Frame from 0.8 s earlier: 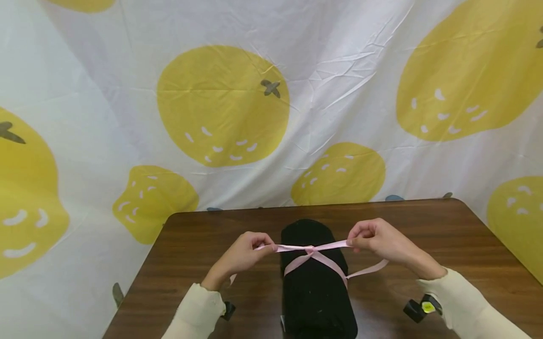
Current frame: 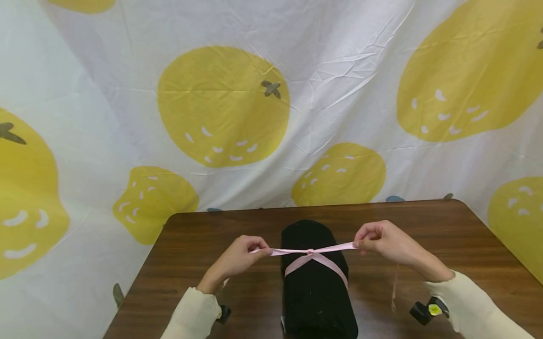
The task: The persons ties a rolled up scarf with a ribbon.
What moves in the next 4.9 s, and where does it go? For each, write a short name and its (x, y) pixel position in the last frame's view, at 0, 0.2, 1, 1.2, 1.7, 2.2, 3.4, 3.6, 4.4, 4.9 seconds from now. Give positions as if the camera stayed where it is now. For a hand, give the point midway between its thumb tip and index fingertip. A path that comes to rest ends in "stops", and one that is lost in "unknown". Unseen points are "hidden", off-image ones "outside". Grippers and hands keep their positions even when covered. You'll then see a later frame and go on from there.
left hand: (274, 250) (272, 251) (266, 258) (266, 258) (262, 258) (257, 263) (241, 261) stops
right hand: (355, 241) (357, 242) (359, 254) (358, 255) (358, 254) (362, 252) (382, 250) (386, 251) (392, 257) (400, 255)

